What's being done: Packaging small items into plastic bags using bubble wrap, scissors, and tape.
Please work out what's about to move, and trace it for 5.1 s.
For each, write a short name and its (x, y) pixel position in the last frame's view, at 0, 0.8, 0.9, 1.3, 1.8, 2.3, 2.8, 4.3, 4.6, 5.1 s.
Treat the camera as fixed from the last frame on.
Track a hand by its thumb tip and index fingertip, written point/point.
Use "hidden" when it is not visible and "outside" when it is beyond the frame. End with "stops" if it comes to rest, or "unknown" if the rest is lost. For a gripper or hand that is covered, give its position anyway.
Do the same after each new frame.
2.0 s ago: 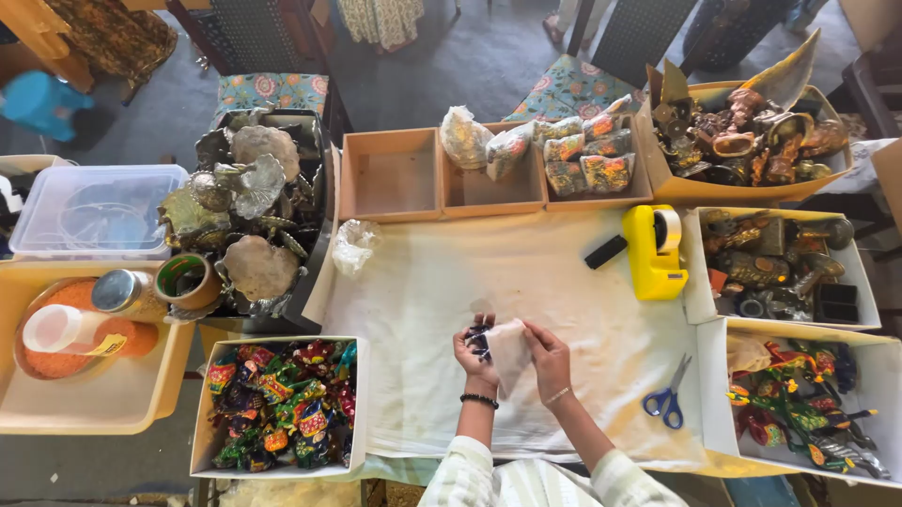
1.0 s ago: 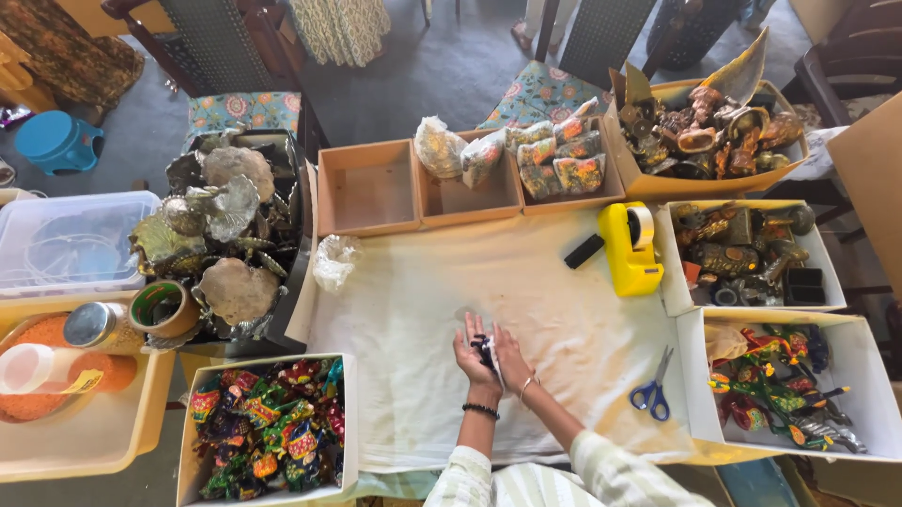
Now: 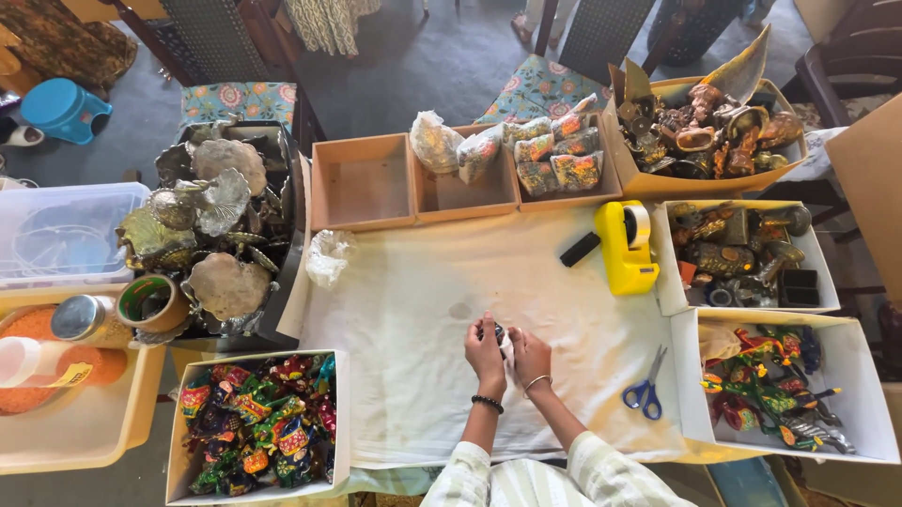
dark painted elephant figurine: (490, 332) hidden hidden hidden (469, 331) (466, 339) (464, 348) hidden (528, 335) (528, 349)
small white wiping cloth: (509, 355) (485, 348) (490, 349) (466, 345) (473, 350) (460, 356) (481, 380) (532, 302) (551, 333) (636, 342)
crumpled clear plastic wrap: (330, 258) (330, 258) (330, 258) (330, 258) (330, 258) (330, 258) (330, 258) (378, 288) (384, 285) (403, 304)
left hand: (486, 313)/(493, 321) (482, 315)/(494, 312) (470, 310)/(492, 290) (466, 312)/(484, 290) (463, 322)/(470, 315) (446, 323)/(468, 301) (443, 331)/(435, 320) (438, 321)/(420, 306) (459, 320)/(449, 294) (419, 329)/(409, 320)
right hand: (512, 324)/(512, 336) (496, 322)/(494, 305) (463, 319)/(464, 290) (462, 325)/(468, 292) (470, 340)/(473, 314) (455, 338)/(451, 313) (485, 358)/(471, 353) (525, 328)/(523, 300) (547, 338)/(550, 322) (614, 334)/(651, 329)

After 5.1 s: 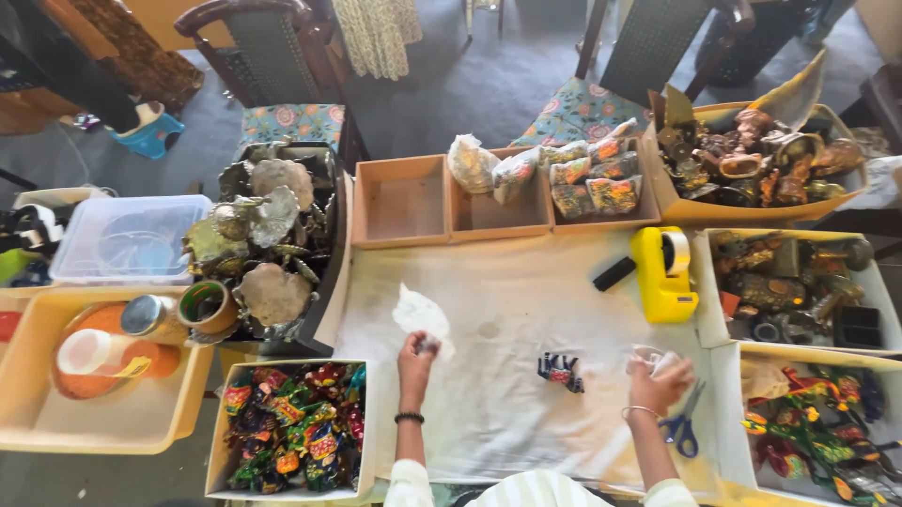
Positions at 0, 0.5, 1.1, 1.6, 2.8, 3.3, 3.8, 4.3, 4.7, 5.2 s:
crumpled clear plastic wrap: (421, 318) (505, 352) (483, 383) (434, 491) outside hidden hidden hidden hidden hidden
small bubble wrap piece: hidden hidden hidden hidden hidden hidden outside outside (307, 432) (439, 325)
left hand: (436, 344)/(427, 334) (453, 373)/(449, 379) (464, 446)/(459, 418) (419, 488)/(405, 470) outside outside outside outside outside unknown
right hand: (633, 356)/(672, 352) (565, 350)/(565, 346) (564, 408)/(589, 380) (448, 461)/(438, 457) outside outside outside outside (309, 439)/(304, 429) (449, 340)/(468, 331)

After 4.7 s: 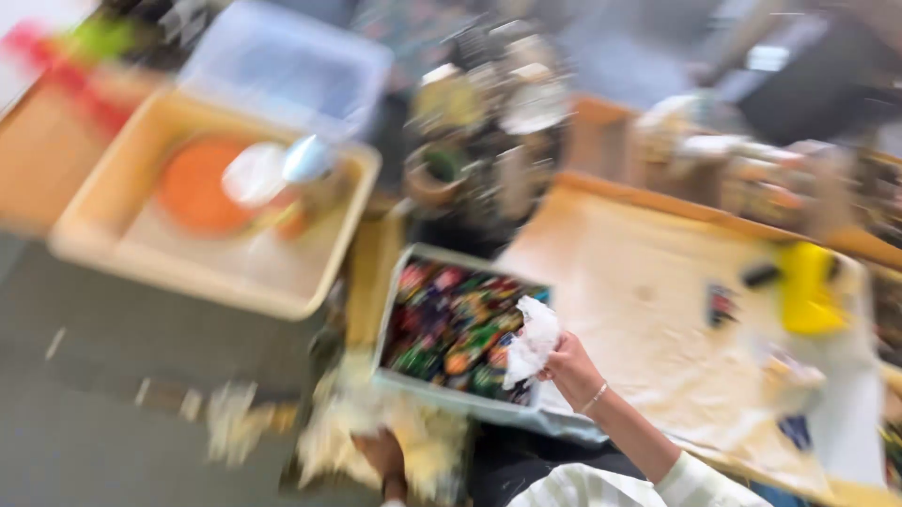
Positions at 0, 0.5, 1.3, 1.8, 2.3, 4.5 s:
small bubble wrap piece: (531, 341) (715, 281) (805, 297) (812, 282) (815, 283) hidden
right hand: (536, 349)/(526, 337) (730, 299)/(742, 297) (829, 310)/(836, 297) (852, 289)/(838, 294) (864, 286)/(857, 294) (453, 468)/(455, 464)

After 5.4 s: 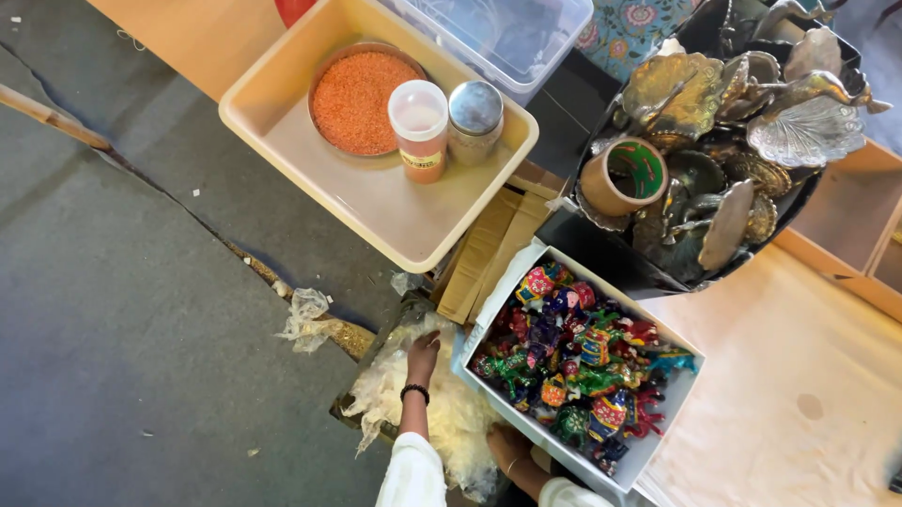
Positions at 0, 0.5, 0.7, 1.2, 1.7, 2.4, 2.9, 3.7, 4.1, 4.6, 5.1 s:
large bubble wrap sheet: hidden (405, 381) (417, 411) (666, 393) outside outside outside outside outside outside (837, 462)
left hand: (438, 339)/(439, 329) (393, 389)/(372, 365) (404, 417)/(382, 382) (600, 405)/(574, 357) (838, 448)/(855, 435) outside outside outside outside outside outside
right hand: (496, 438)/(495, 437) (493, 475)/(496, 432) (468, 427)/(462, 423) (739, 402)/(726, 389) outside outside outside outside outside outside (811, 489)/(849, 481)

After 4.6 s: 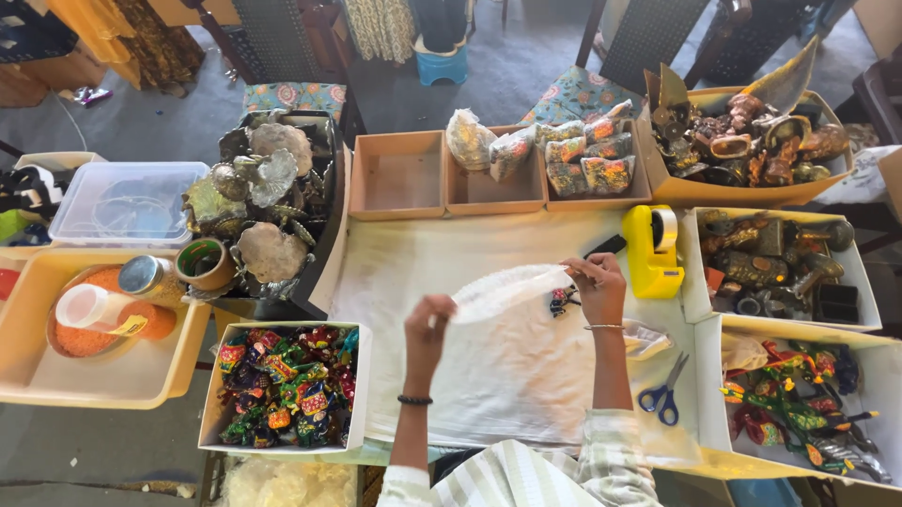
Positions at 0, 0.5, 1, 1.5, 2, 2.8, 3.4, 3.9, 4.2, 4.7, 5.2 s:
large bubble wrap sheet: (507, 290) (505, 310) (516, 321) (511, 320) (518, 323) (523, 323) (518, 328) (504, 343) (504, 335) (501, 304) (497, 315)
left hand: (449, 309)/(449, 309) (533, 357)/(535, 353) (512, 356)/(509, 358) (485, 353)/(484, 353) (497, 355)/(493, 340) (492, 290)/(490, 290) (502, 315)/(499, 313) (488, 346)/(496, 341) (483, 342)/(487, 329) (470, 309)/(471, 303) (451, 293)/(454, 285)
right hand: (567, 270)/(567, 258) (527, 337)/(544, 314) (532, 345)/(546, 329) (544, 341)/(552, 313) (497, 352)/(508, 318) (495, 350)/(505, 317) (493, 350)/(503, 319) (520, 343)/(500, 310) (519, 339)/(519, 326) (535, 321)/(526, 308) (543, 308)/(540, 299)

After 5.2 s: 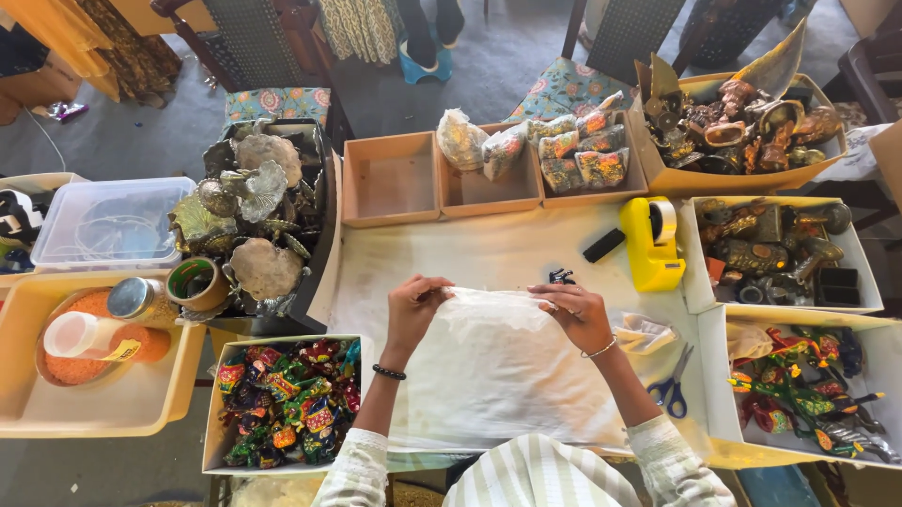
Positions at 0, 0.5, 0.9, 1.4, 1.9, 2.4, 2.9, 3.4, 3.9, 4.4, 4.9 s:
large bubble wrap sheet: (495, 313) (503, 338) (505, 331) (508, 297) (485, 286) (472, 291) (479, 337) (505, 360) (520, 362) (524, 359) (523, 350)
left hand: (447, 293)/(450, 284) (459, 307)/(462, 308) (473, 318)/(462, 310) (491, 315)/(481, 292) (461, 293)/(457, 299) (494, 326)/(496, 311) (516, 362)/(518, 358) (488, 328)/(489, 320) (506, 342)/(507, 324) (497, 322)/(494, 322) (476, 317)/(478, 316)
right hand: (540, 303)/(537, 295) (539, 319)/(536, 317) (538, 311)/(535, 314) (540, 272)/(533, 276) (506, 312)/(512, 284) (514, 328)/(510, 323) (523, 344)/(527, 313) (536, 353)/(540, 327) (536, 337)/(537, 331) (550, 324)/(550, 320) (555, 316)/(557, 311)

